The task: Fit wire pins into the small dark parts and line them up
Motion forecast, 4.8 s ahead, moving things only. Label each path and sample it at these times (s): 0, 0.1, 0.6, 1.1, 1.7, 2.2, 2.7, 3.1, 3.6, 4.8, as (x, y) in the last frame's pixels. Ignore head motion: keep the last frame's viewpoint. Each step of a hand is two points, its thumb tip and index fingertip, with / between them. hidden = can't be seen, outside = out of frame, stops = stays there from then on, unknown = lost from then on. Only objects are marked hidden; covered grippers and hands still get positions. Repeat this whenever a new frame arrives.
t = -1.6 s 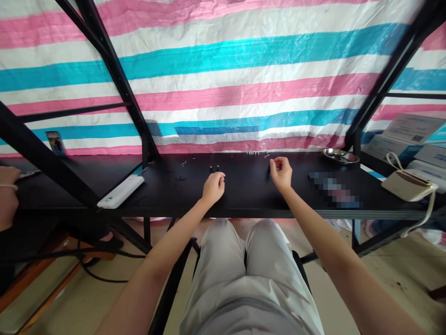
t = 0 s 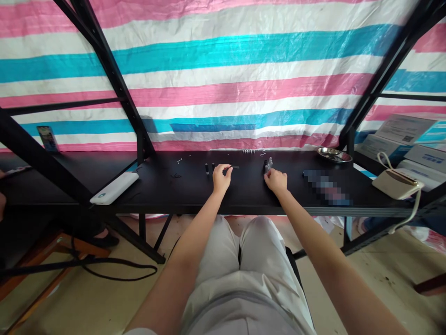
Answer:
small dark cylindrical part: (227, 169) (227, 170) (227, 169) (229, 171) (234, 174) (235, 175) (239, 176) (231, 169) (217, 168) (219, 167)
thin metal wire pin: hidden (255, 170) (242, 170) (242, 172) (242, 174) (242, 174) hidden hidden hidden hidden
left hand: (230, 169)/(231, 168) (230, 169)/(231, 168) (231, 169)/(232, 169) (233, 170)/(234, 169) (237, 175)/(238, 173) (238, 175)/(238, 173) (239, 173)/(238, 174) (203, 167)/(211, 171) (199, 171)/(206, 173) (231, 171)/(229, 180)
right hand: (265, 175)/(267, 177) (258, 176)/(259, 177) (246, 176)/(246, 177) (247, 177)/(247, 177) (246, 177)/(246, 178) (245, 178)/(245, 178) (242, 179)/(242, 179) (228, 174)/(230, 174) (218, 172)/(219, 171) (270, 163)/(274, 163)

